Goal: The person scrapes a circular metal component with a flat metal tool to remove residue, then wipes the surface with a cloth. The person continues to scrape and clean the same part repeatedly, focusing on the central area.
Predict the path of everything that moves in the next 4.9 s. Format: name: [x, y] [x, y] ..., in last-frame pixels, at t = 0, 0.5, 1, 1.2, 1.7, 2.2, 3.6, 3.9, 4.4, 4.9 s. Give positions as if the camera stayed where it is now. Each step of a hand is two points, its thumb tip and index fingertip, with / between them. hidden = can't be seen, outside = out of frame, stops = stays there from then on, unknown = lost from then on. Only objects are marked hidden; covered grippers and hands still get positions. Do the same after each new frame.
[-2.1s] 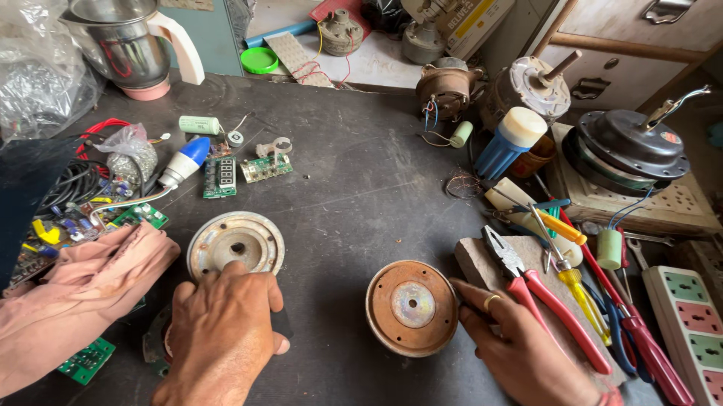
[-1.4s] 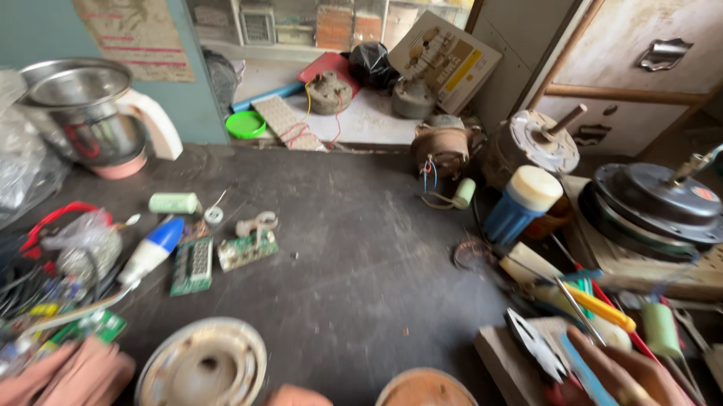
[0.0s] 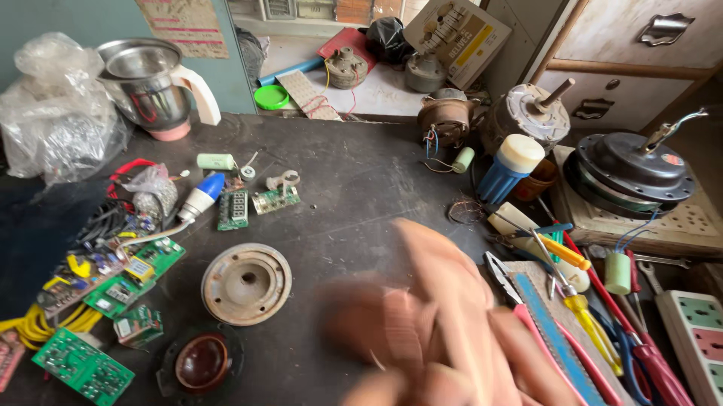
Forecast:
rusty round speaker magnet assembly: [361, 321] [400, 340] [401, 335] [389, 336] [403, 334] [411, 331] [412, 301] [412, 301] [419, 347] [420, 344]
pink cloth: [446, 310] [428, 330] [422, 337] [414, 319] [443, 332] hidden [316, 240] stops
small flat black scraper: hidden hidden hidden hidden hidden hidden [438, 315] [476, 299] [470, 316] [469, 340]
left hand: [422, 350]/[384, 319] [428, 400]/[381, 293] [431, 380]/[378, 287] [429, 380]/[375, 287] [419, 379]/[363, 284] [421, 373]/[370, 290] [421, 317]/[376, 254] [453, 391]/[377, 270] [422, 386]/[402, 298] outside/[398, 304]
right hand: [475, 334]/[469, 290] [416, 354]/[418, 311] [397, 336]/[382, 308] [429, 330]/[418, 291] [430, 341]/[430, 319] [413, 398]/[411, 382] [444, 334]/[429, 313] [495, 303]/[484, 294] [486, 317]/[486, 317] [477, 346]/[478, 341]

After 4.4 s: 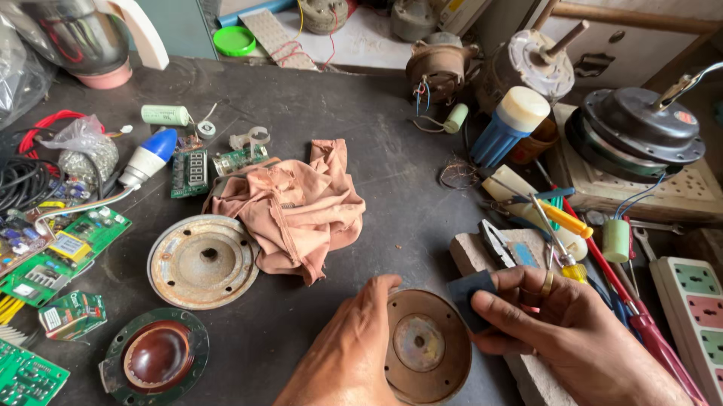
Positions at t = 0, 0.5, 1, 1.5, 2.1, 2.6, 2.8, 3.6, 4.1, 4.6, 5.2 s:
rusty round speaker magnet assembly: [421, 344] [423, 339] [420, 341] [417, 342] [419, 329] [417, 332] [416, 332] [418, 321] [418, 311] [423, 308] [424, 306]
small flat black scraper: [471, 298] [470, 323] [463, 330] [451, 317] [455, 310] [455, 307] [455, 311] [452, 300] [431, 281] [462, 269] [450, 278]
left hand: [420, 379]/[397, 280] [457, 404]/[391, 285] [459, 397]/[389, 291] [452, 384]/[390, 290] [430, 375]/[381, 273] [444, 389]/[382, 274] [438, 380]/[383, 277] [441, 376]/[386, 261] [425, 373]/[400, 253] [432, 382]/[395, 249] [425, 365]/[398, 257]
right hand: [492, 300]/[490, 298] [481, 331]/[480, 325] [463, 341]/[468, 340] [455, 333]/[458, 315] [473, 307]/[466, 286] [461, 332]/[460, 312] [461, 332]/[462, 310] [452, 320]/[454, 303] [434, 293]/[432, 277] [469, 289]/[460, 267] [450, 291]/[447, 267]

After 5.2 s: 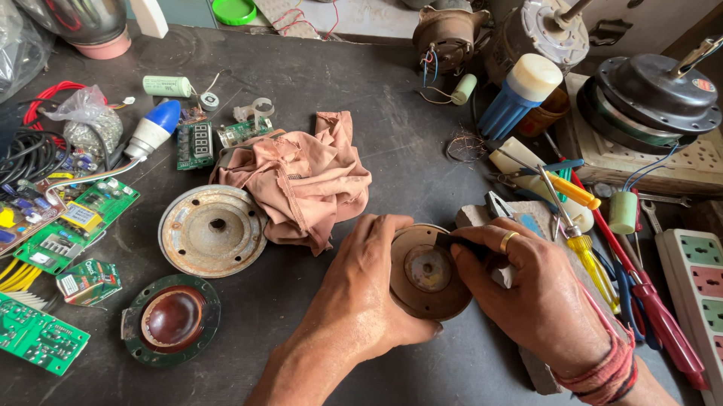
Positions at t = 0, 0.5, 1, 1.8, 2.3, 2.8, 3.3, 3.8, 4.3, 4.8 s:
rusty round speaker magnet assembly: [429, 271] [430, 268] [431, 269] [429, 295] [432, 274] [433, 272] [432, 270] [431, 271] [433, 274] [438, 276]
small flat black scraper: [455, 242] [456, 243] [452, 246] [462, 246] [468, 246] [465, 243] [495, 230] [464, 248] [462, 251] [469, 243]
left hand: [429, 327]/[403, 223] [426, 326]/[405, 219] [428, 322]/[407, 214] [449, 343]/[425, 215] [436, 340]/[400, 200] [469, 324]/[395, 205] [381, 199]/[376, 186] [452, 316]/[399, 226] [446, 318]/[405, 232] [457, 335]/[401, 219]
right hand: [456, 255]/[452, 232] [458, 262]/[456, 238] [452, 255]/[445, 232] [428, 271]/[412, 257] [471, 267]/[466, 249] [469, 258]/[461, 248] [501, 238]/[491, 228] [461, 258]/[464, 237] [454, 256]/[451, 239] [476, 256]/[468, 236]

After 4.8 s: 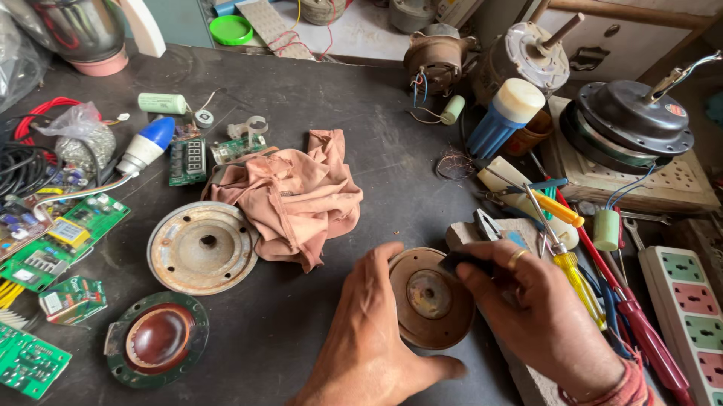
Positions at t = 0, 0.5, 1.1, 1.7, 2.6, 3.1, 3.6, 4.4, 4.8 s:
small flat black scraper: [461, 264] [449, 268] [458, 270] [445, 274] [443, 275] [457, 271] [450, 271] stops
left hand: [449, 356]/[394, 240] [449, 352]/[411, 256] [453, 360]/[403, 252] [438, 356]/[410, 248] [438, 354]/[409, 255] [455, 377]/[398, 244] [438, 355]/[400, 237] [443, 353]/[402, 237] [433, 357]/[402, 230]
right hand: [467, 276]/[460, 256] [446, 276]/[436, 261] [462, 287]/[451, 263] [452, 283]/[435, 263] [448, 282]/[431, 265] [459, 284]/[448, 266] [452, 282]/[439, 260] [457, 281]/[442, 258] [452, 285]/[436, 263]

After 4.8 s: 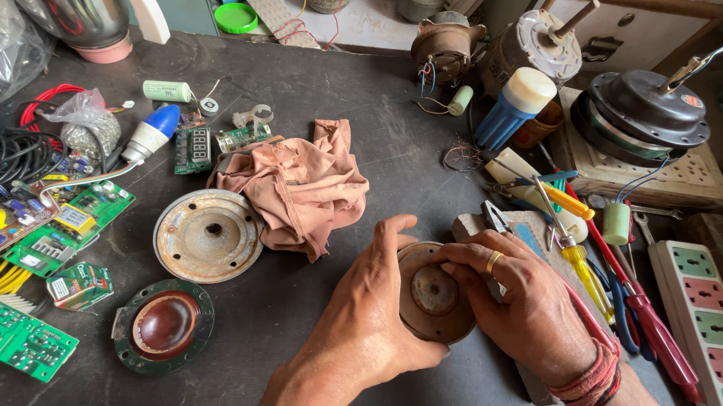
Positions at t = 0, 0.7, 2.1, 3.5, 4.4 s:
left hand: [436, 348]/[406, 221] [424, 353]/[386, 199] [436, 343]/[389, 213] [439, 340]/[395, 217] [436, 333]/[398, 216]
right hand: [457, 276]/[440, 254] [457, 267]/[451, 242] [447, 269]/[439, 246] [458, 272]/[449, 248] [445, 268]/[441, 246]

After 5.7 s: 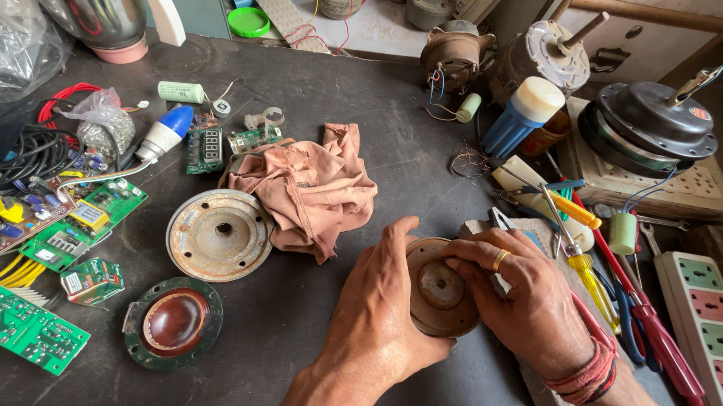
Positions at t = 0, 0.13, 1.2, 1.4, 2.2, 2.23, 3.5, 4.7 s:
small flat black scraper: [459, 261] [457, 258] [464, 261] [457, 256] [476, 264] [476, 264] [475, 262] [487, 248]
left hand: [449, 337]/[411, 219] [447, 341]/[412, 214] [453, 340]/[412, 215] [452, 339]/[416, 215] [451, 340]/[410, 217] [451, 340]/[411, 217] [451, 338]/[409, 216] [482, 338]/[405, 209]
right hand: [462, 272]/[452, 250] [455, 267]/[447, 248] [461, 271]/[456, 250] [464, 269]/[455, 246] [473, 277]/[466, 256] [472, 276]/[465, 255] [467, 274]/[468, 252] [501, 260]/[487, 248]

